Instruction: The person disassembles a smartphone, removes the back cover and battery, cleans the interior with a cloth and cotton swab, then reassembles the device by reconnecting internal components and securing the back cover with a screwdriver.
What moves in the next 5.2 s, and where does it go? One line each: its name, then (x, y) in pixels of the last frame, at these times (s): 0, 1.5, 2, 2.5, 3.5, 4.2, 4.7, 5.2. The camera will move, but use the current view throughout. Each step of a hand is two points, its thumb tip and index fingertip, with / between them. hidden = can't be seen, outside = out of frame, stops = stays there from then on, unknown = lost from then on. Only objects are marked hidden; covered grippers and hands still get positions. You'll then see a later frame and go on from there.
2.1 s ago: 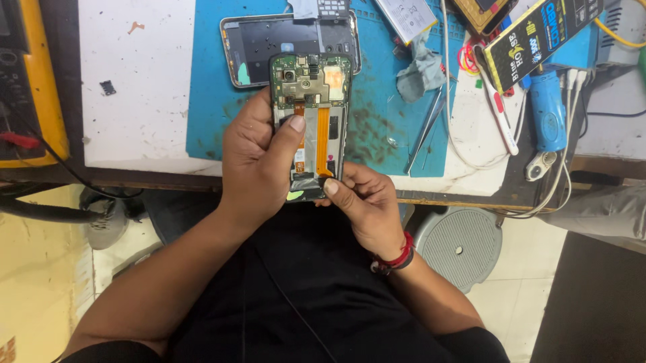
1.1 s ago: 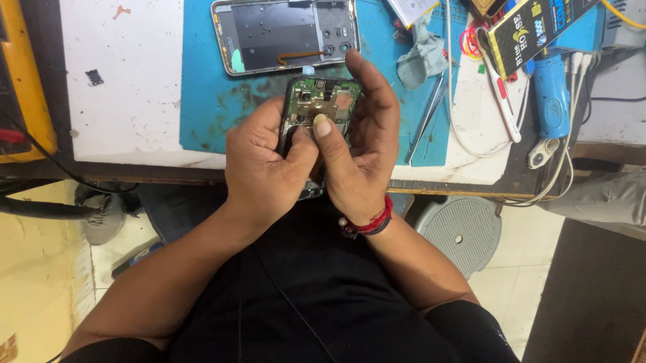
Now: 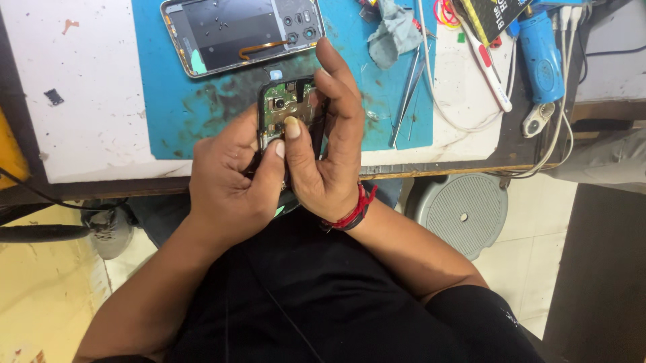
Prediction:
opened Vivo smartphone: (291, 143) (285, 149) (255, 139) (211, 127) (204, 117) (240, 134) (254, 137) (237, 127)
white Vivo battery: outside outside outside outside (228, 141) (258, 162) (269, 164) (256, 151)
left hand: (281, 144)/(289, 96) (278, 159)/(284, 99) (205, 115)/(246, 94) (94, 105)/(235, 63) (217, 114)/(219, 51) (267, 140)/(265, 91) (279, 147)/(287, 128) (217, 116)/(249, 74)
right hand: (297, 124)/(325, 73) (298, 144)/(279, 114) unknown

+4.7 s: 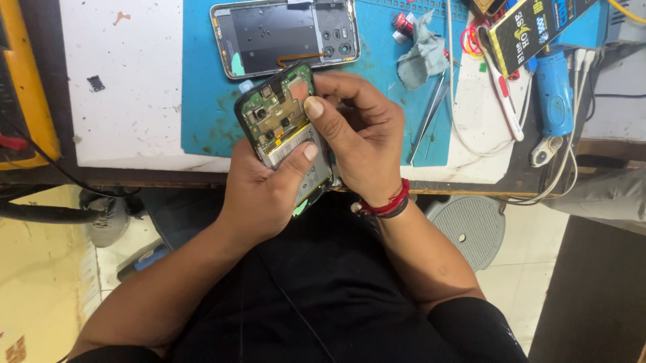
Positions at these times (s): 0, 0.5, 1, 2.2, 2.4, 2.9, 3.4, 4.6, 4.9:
opened Vivo smartphone: (289, 138) (277, 127) (290, 141) (293, 154) stops
white Vivo battery: (302, 164) (295, 150) hidden hidden hidden hidden hidden hidden hidden
left hand: (311, 149)/(319, 132) (264, 114)/(291, 78) (283, 124)/(296, 121) (287, 133)/(297, 130) (288, 134)/(298, 128) (288, 131)/(298, 120) (290, 131)/(298, 118) (290, 129)/(297, 114) (291, 125)/(298, 114)
right hand: (312, 106)/(311, 84) (313, 98)/(321, 71) (320, 187)/(323, 165) (327, 172)/(320, 169) (326, 172)/(320, 168) (327, 169)/(320, 169) (328, 169)/(320, 167) (328, 167)/(321, 166) (331, 164)/(323, 162)

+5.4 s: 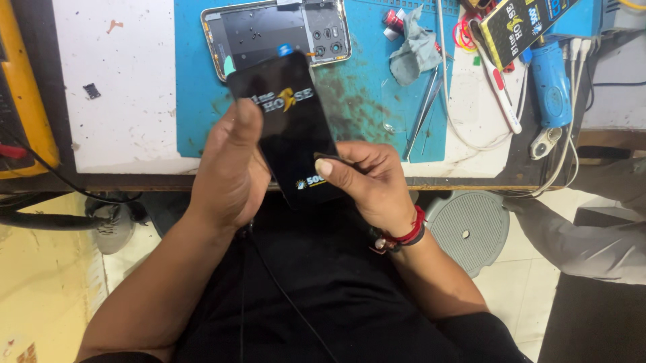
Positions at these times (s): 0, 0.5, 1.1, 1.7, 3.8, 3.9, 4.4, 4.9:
opened Vivo smartphone: (291, 129) (312, 114) (265, 100) (186, 90) (301, 132) stops
black and yellow Blue Horse box: (527, 24) (527, 24) (527, 24) (558, 10) (315, 99) stops
black motherboard cover with grey foil: (303, 3) (303, 3) (303, 3) (303, 3) hidden (301, 56) (285, 138) (276, 124)
left hand: (250, 102)/(280, 91) (293, 143)/(301, 132) (266, 133)/(271, 115) (195, 124)/(197, 108) (283, 164)/(245, 99) (255, 144)/(241, 102) (253, 152)/(245, 133) (261, 168)/(251, 152)
right hand: (320, 165)/(313, 156) (334, 153)/(324, 135) (335, 151)/(328, 135) (540, 21)/(561, 6) unknown

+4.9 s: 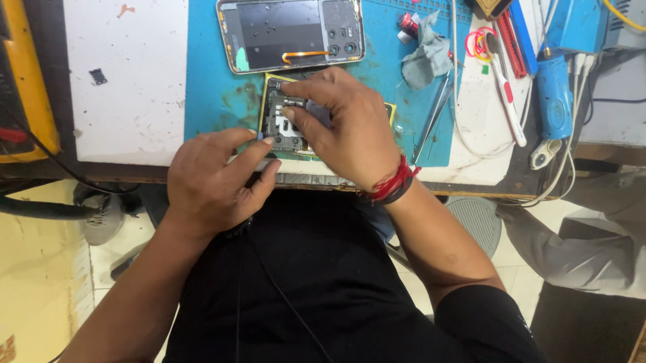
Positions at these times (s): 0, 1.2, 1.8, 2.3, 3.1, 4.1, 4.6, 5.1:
red screwdriver: (408, 23) (408, 23) (410, 26) (459, 15) (291, 19) (348, 89) (338, 99) (329, 84)
left hand: (273, 162)/(265, 146) (299, 175)/(286, 120) (305, 189)/(294, 122) (305, 188)/(295, 121) (308, 182)/(299, 119) (282, 120)/(277, 112) (303, 134)/(282, 107) (318, 152)/(297, 117)
right hand: (290, 115)/(288, 89) (304, 141)/(305, 116) (409, 47)/(409, 26) (486, 0)/outside (304, 16)/outside (363, 90)/(395, 60) (346, 108)/(369, 74) (338, 89)/(347, 63)

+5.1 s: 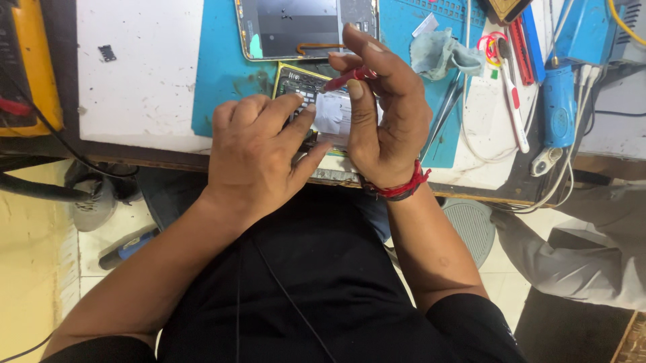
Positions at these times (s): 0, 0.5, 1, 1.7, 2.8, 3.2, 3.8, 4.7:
red screwdriver: (348, 78) (343, 81) hidden hidden hidden (375, 38) (399, 9) (375, 69)
left hand: (327, 147)/(308, 110) (325, 148)/(308, 110) (322, 149)/(307, 111) (322, 147)/(306, 112) (320, 151)/(309, 112) (316, 152)/(314, 114) (323, 153)/(304, 69) (324, 145)/(297, 62)
right hand: (355, 83)/(369, 57) (333, 76)/(350, 60) (330, 77)/(360, 63) (326, 70)/(350, 62) (323, 81)/(340, 59) (358, 43)/(379, 40) (402, 6)/outside (371, 75)/(412, 43)

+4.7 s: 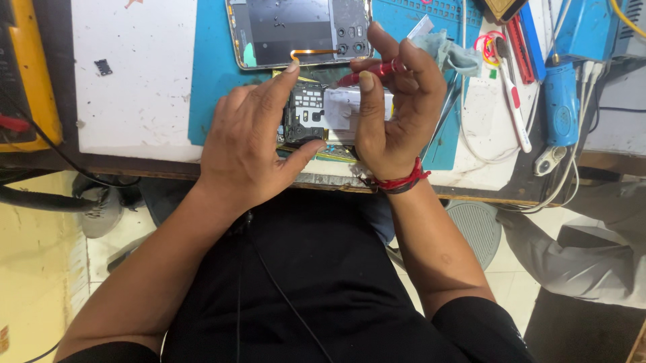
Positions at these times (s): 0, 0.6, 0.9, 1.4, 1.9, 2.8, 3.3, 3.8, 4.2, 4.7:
black motherboard cover with grey foil: (309, 111) (308, 110) (308, 110) (307, 109) (308, 110) (310, 111) (313, 112) (314, 111) (311, 110) (348, 48)
red screwdriver: (369, 74) (360, 78) (336, 78) (340, 61) (342, 55) (370, 59) (427, 92) (390, 118) (343, 131) (388, 95)
left hand: (322, 149)/(291, 68) (323, 150)/(291, 67) (323, 147)/(291, 67) (323, 148)/(291, 67) (325, 149)/(293, 68) (325, 147)/(294, 66) (320, 138)/(312, 112) (301, 139)/(294, 136) (290, 142)/(284, 139) (288, 132)/(283, 124)
right hand: (367, 79)/(406, 47) (353, 82)/(385, 51) (336, 74)/(346, 48) (342, 62)/(347, 24) (341, 61)/(340, 26) (378, 58)/(407, 20) (440, 91)/(484, 57) (362, 116)/(385, 71) (346, 132)/(335, 105) (383, 67)/(385, 55)

